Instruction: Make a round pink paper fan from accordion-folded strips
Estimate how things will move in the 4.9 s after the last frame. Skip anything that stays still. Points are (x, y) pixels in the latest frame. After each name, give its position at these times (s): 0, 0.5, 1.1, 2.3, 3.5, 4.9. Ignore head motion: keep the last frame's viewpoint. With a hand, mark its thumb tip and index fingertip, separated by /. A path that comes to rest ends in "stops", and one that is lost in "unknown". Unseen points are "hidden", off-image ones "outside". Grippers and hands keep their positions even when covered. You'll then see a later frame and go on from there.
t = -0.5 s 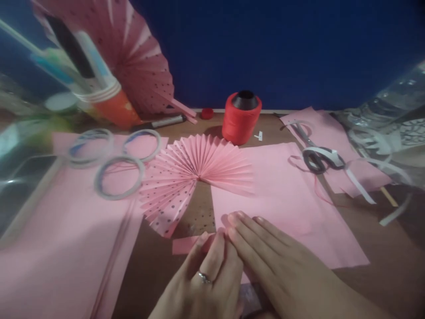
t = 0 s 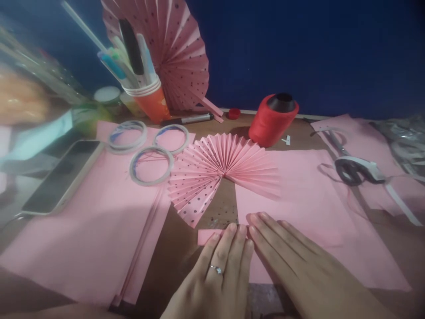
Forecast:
folded pink paper strip: (259, 237) (242, 239) (261, 248) (258, 228) (259, 225) (256, 220)
left hand: (239, 279)/(252, 243) (214, 307)/(226, 242) (201, 308)/(213, 249) (250, 226)/(251, 221) (246, 228)/(240, 232) (255, 221)/(255, 209)
right hand: (269, 302)/(258, 238) outside/(257, 236) (327, 310)/(316, 234) (278, 240)/(272, 233) (281, 223)/(280, 230) (266, 222)/(252, 214)

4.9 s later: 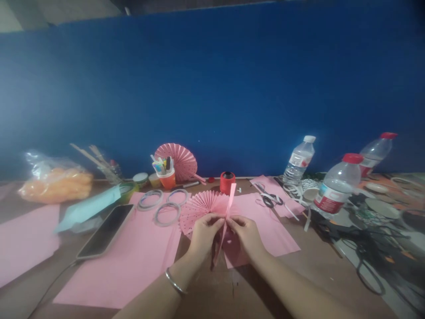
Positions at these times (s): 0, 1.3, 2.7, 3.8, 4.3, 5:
left hand: (224, 220)/(225, 218) (228, 221)/(227, 223) (232, 226)/(230, 223) (232, 233)/(234, 224) (231, 226)/(231, 219) (232, 230)/(233, 222)
right hand: (227, 219)/(225, 222) (228, 222)/(233, 227) (231, 216)/(236, 220) (242, 202)/(242, 206) (231, 215)/(236, 221) (241, 204)/(245, 209)

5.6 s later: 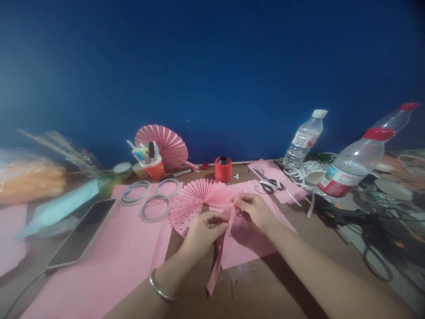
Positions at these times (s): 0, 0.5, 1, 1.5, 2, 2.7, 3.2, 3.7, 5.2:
folded pink paper strip: (226, 232) (218, 236) (219, 237) (218, 235) (217, 234) (231, 219) (233, 210) (236, 207) (249, 197)
left hand: (229, 225)/(229, 220) (227, 222)/(224, 223) (227, 226)/(225, 226) (230, 225)/(226, 225) (229, 221)/(225, 223) (230, 227)/(230, 230) (228, 222)/(229, 223) (225, 220)/(226, 222) (223, 216)/(224, 215)
right hand: (234, 200)/(233, 204) (228, 209)/(227, 210) (242, 193)/(248, 196) (227, 208)/(234, 216) (226, 211)/(230, 217) (244, 190)/(248, 197) (228, 206)/(235, 220) (225, 211)/(228, 221) (228, 210)/(228, 215)

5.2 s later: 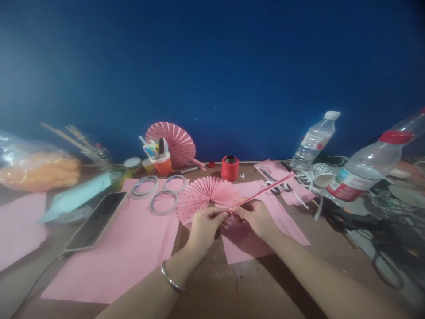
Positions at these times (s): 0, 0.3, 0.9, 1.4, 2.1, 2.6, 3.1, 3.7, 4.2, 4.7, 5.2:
folded pink paper strip: (256, 195) (255, 195) (252, 196) (261, 193) (244, 197) (239, 206) (242, 206) (248, 210) (230, 207) (231, 211) (231, 212)
left hand: (230, 213)/(230, 212) (230, 213)/(232, 213) (231, 215)/(231, 218) (227, 213)/(224, 213) (228, 216)/(231, 229) (236, 215)/(232, 230) (233, 216)/(231, 231) (233, 219)/(232, 234) (233, 216)/(233, 218) (230, 214)/(232, 227) (228, 211)/(232, 221)
right hand: (234, 207)/(234, 212) (234, 205)/(235, 214) (232, 207)/(233, 217) (243, 197)/(244, 204) (242, 195)/(249, 208) (240, 198)/(248, 210) (254, 184)/(253, 191) (278, 177)/(277, 186) (231, 208)/(231, 210) stops

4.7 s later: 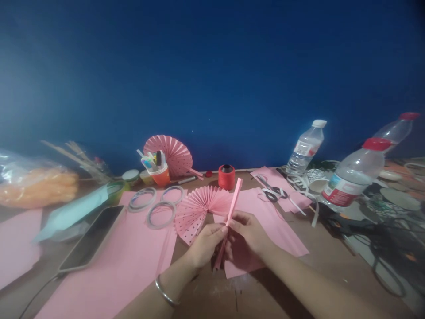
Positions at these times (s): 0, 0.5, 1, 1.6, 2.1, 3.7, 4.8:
folded pink paper strip: (228, 222) (228, 223) (229, 225) (227, 226) (238, 223) (222, 222) (222, 225)
left hand: (227, 225)/(230, 239) (226, 222)/(230, 232) (229, 230)/(230, 236) (226, 231)/(229, 236) (233, 234)/(228, 242) (223, 224)/(221, 228) (222, 223)/(221, 226)
right hand: (228, 221)/(226, 223) (230, 218)/(229, 224) (231, 220)/(233, 224) (253, 193)/(251, 199) unknown

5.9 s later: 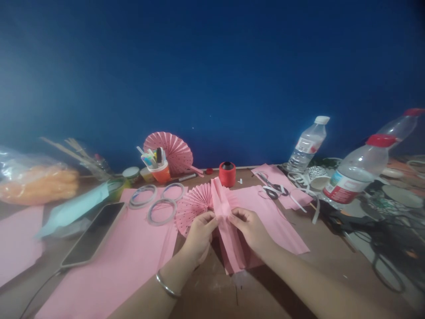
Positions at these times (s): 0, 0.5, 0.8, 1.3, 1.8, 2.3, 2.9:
left hand: (222, 219)/(223, 221) (222, 218)/(213, 226) (224, 222)/(216, 228) (217, 214)/(217, 218) (213, 210)/(216, 216) (224, 221)/(225, 216) (222, 217)/(228, 211)
right hand: (228, 216)/(228, 222) (223, 234)/(223, 224) (221, 232)/(222, 220) (235, 210)/(234, 213) (237, 209)/(237, 211) (231, 217)/(234, 217) (246, 205)/(238, 195)

